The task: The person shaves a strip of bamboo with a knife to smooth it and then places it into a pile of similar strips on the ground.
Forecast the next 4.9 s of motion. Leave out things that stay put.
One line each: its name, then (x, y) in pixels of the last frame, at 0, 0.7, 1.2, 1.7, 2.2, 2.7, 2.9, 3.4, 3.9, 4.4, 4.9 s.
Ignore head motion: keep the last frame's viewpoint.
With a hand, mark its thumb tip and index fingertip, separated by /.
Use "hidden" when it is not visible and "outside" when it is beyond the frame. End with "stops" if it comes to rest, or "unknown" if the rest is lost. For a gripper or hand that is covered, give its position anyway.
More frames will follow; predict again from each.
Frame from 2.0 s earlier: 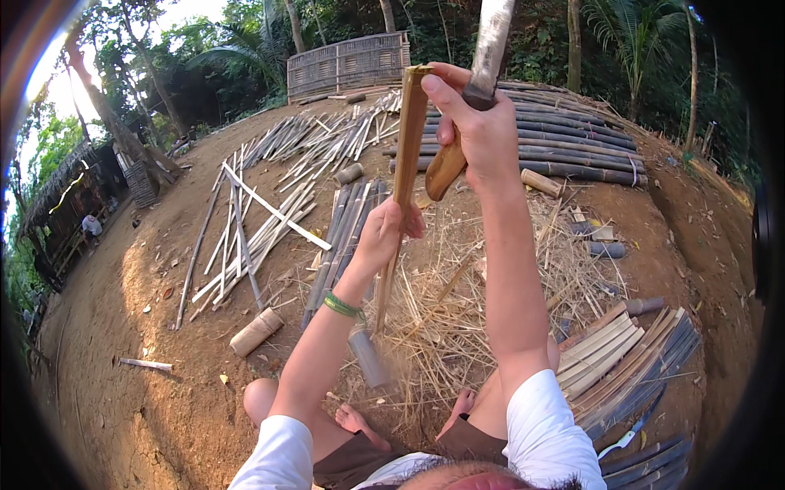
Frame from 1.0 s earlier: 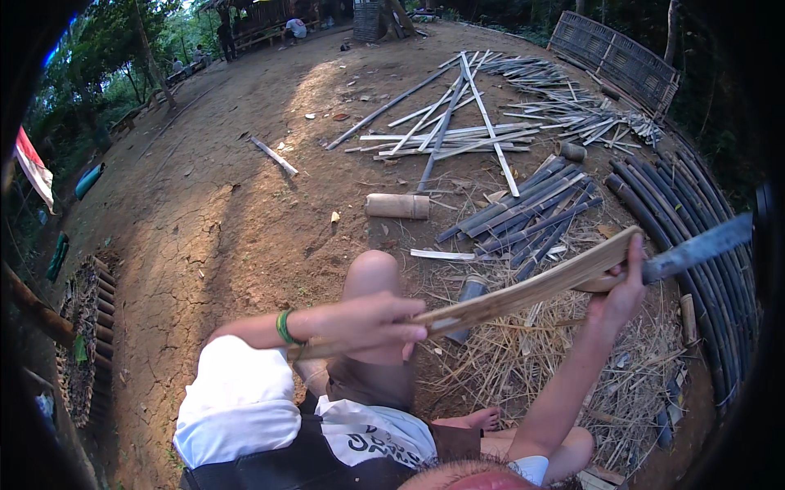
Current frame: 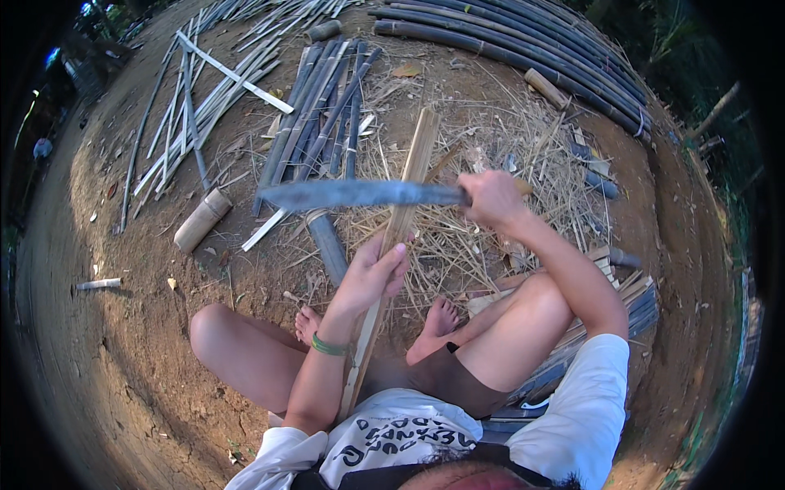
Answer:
flat bamboo strip: (395, 239) (396, 245) (395, 243) (387, 251) (394, 245) (394, 250) (389, 260) (403, 262) (368, 221) (364, 220) (376, 207)
machete with wooden handle: (399, 194) (442, 133) (417, 183) (397, 230) (475, 108) (401, 209) (424, 196) (473, 125) (383, 148) (363, 192) (369, 216)
left hand: (402, 242)/(412, 237) (404, 258)/(412, 252) (402, 260)/(408, 251) (396, 262)/(404, 255) (397, 268)/(408, 262) (403, 272)/(409, 255) (399, 273)/(405, 255) (385, 330)/(390, 321) (373, 274)/(379, 279) (379, 256)/(380, 259) (383, 269)/(382, 273)
right hand: (463, 196)/(470, 191) (484, 179)/(489, 180) (479, 205)/(485, 199) (467, 208)/(473, 205) (500, 167)/(505, 168) (460, 220)/(471, 214) (429, 221)/(446, 220) (439, 156)/(458, 159) (439, 198)/(456, 200) (434, 217)/(443, 210) (446, 213)/(453, 204)

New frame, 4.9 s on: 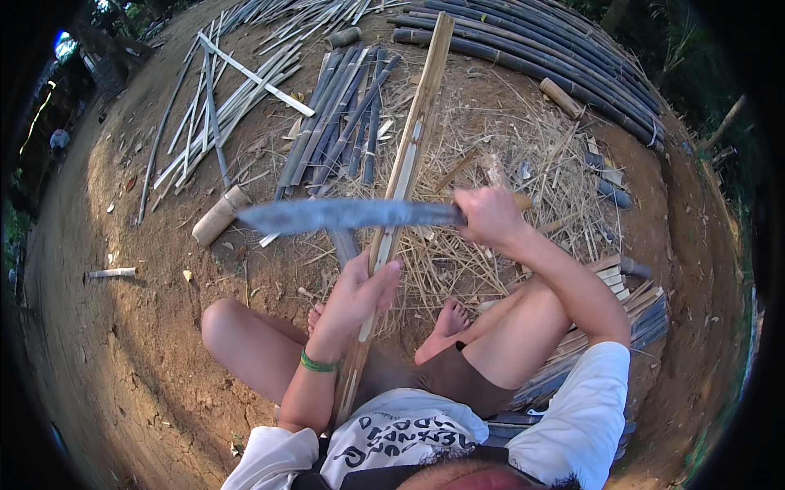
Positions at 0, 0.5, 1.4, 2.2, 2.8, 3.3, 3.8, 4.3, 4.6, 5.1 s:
flat bamboo strip: (394, 203) (390, 213) (383, 216) (392, 219) (399, 221) (397, 226) (411, 243) (418, 245) (427, 248) (383, 269)
machete with wooden handle: (386, 213) (404, 193) (427, 131) (411, 189) (430, 165) (530, 156) (441, 94) (548, 97) (524, 110) (538, 118)
left hand: (398, 262)/(397, 267) (390, 271)/(389, 275) (378, 291)/(374, 297) (383, 304)/(380, 310) (375, 330)/(374, 333) (369, 336)/(370, 342) (386, 335)/(383, 340) (381, 349)/(379, 353) (387, 352)/(385, 355) (373, 340)/(371, 348)
right hand: (461, 213)/(467, 205) (475, 200)/(481, 192) (481, 190)/(491, 187) (486, 191)/(493, 192) (499, 182)/(507, 179) (519, 166)/(526, 175) (470, 161)/(477, 155) (524, 124)/(529, 139) (501, 137)/(503, 149) (518, 143)/(521, 153)

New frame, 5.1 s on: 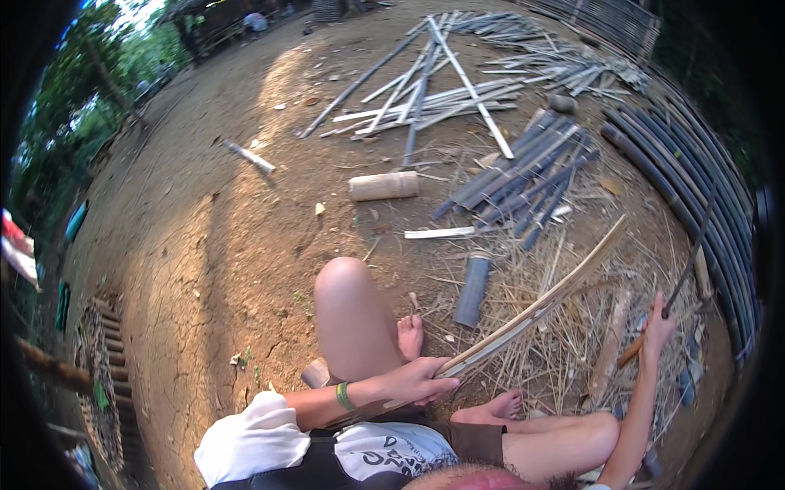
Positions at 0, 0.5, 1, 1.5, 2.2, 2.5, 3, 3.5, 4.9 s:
flat bamboo strip: (509, 331) (509, 306) (512, 297) (511, 298) (517, 298) (518, 298) (521, 299) (518, 286) (525, 280)
machete with wooden handle: (681, 282) (645, 278) (618, 254) (606, 257) (609, 261) (612, 263) (614, 259) (566, 269) (581, 262)
left hand: (459, 381)/(449, 385) (464, 361)/(452, 373) (458, 355)/(455, 365) (466, 352)/(454, 363) (469, 356)/(460, 362) (470, 357)/(459, 364) (475, 357)/(465, 363) (486, 347)/(476, 349) (461, 368)/(458, 361)
right hand: (656, 294)/(652, 305) (629, 306)/(631, 305) (618, 305)/(625, 301) (614, 309)/(625, 302) (614, 311)/(623, 314) (616, 309)/(622, 317) (619, 308)/(627, 320) (603, 327)/(611, 323) (614, 323)/(618, 325)

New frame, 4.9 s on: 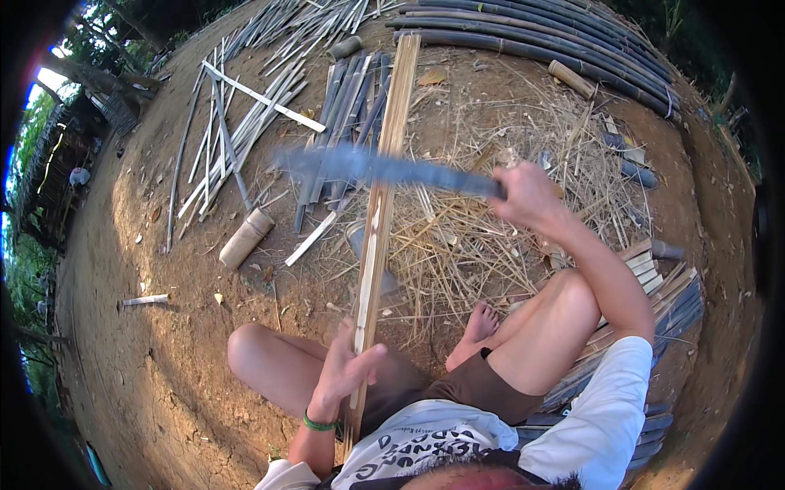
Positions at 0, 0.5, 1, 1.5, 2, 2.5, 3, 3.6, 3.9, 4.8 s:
flat bamboo strip: (377, 233) (395, 248) (388, 249) (382, 251) (377, 244) (373, 248) (388, 260) (392, 271) (408, 263) (442, 272)
machete with wooden handle: (417, 174) (465, 110) (457, 151) (446, 155) (531, 123) (416, 197) (427, 182) (458, 142) (529, 116) (506, 100)
left hand: (383, 347)/(379, 341) (386, 361)/(382, 350) (385, 357)/(380, 352) (381, 363)/(378, 354) (349, 364)/(358, 380) (357, 343)/(369, 368) (387, 346)/(391, 355) (388, 355)/(394, 365) (387, 367)/(390, 365) (430, 343)/(410, 340)
right hand: (496, 197)/(503, 195) (516, 175)/(522, 180) (522, 173)/(531, 176) (512, 180)/(522, 181) (529, 154)/(535, 162) (492, 209)/(498, 205) (504, 205)/(509, 200) (520, 173)/(523, 160) (538, 150)/(544, 149) (493, 150)/(501, 164)

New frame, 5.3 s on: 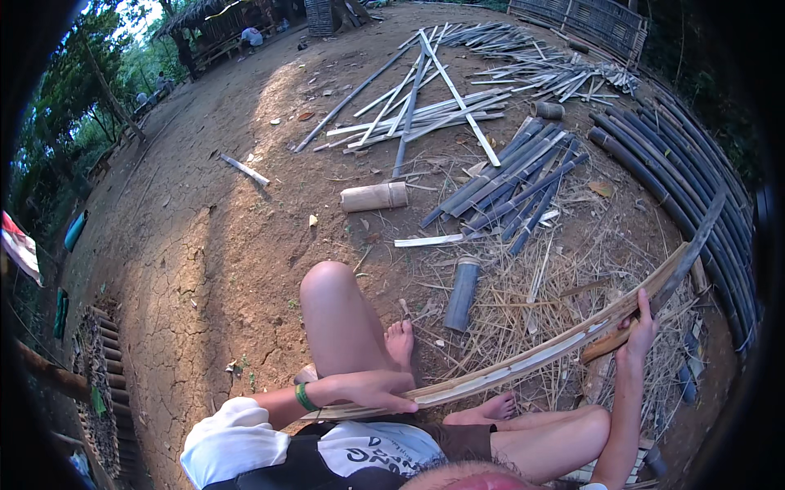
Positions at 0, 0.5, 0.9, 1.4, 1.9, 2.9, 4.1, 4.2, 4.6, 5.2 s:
flat bamboo strip: (534, 360) (547, 346) (539, 349) (539, 345) (545, 332) (542, 245) (545, 244) (529, 250) (525, 241) (531, 239)
machete with wooden handle: (677, 276) (669, 293) (667, 291) (660, 291) (660, 285) (532, 286) (517, 300) (505, 304) (534, 280) (533, 280)
left hand: (416, 409)/(409, 401) (417, 405)/(411, 406) (421, 405)/(415, 399) (422, 402)/(412, 396) (440, 393)/(428, 393) (503, 323)/(496, 313) (510, 315)/(510, 299) (503, 314)/(503, 301) (501, 308)/(502, 294) (501, 313)/(497, 298)
right hand: (642, 290)/(638, 296) (646, 289)/(642, 296) (642, 292)/(639, 298) (635, 292)/(633, 301) (631, 297)/(627, 306) (572, 337)/(584, 334) (570, 344)/(580, 334) (571, 341)/(580, 331) (582, 333)/(591, 328) (582, 332)/(590, 327)

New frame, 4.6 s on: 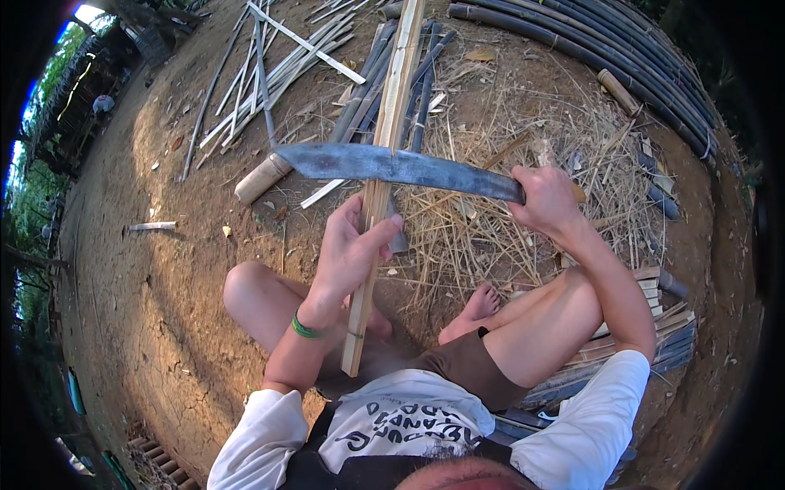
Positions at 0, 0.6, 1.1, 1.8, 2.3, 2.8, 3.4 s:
flat bamboo strip: (388, 141) (393, 135) (396, 131) (408, 131) (397, 144) (411, 139) (418, 106)
machete with wooden handle: (429, 171) (429, 173) (444, 156) (453, 150) (481, 113) (506, 98) (604, 115)
left hand: (399, 219)/(395, 204) (402, 224)/(394, 211) (400, 232)/(391, 222) (392, 260)/(386, 243) (381, 272)/(375, 255) (381, 288)/(370, 281) (323, 300)/(305, 295)
right hand: (512, 199)/(519, 190) (512, 198)/(518, 190) (519, 186)/(526, 178) (529, 174)/(536, 176) (540, 163)/(547, 163) (551, 162)/(560, 165) (589, 116)/(591, 129)

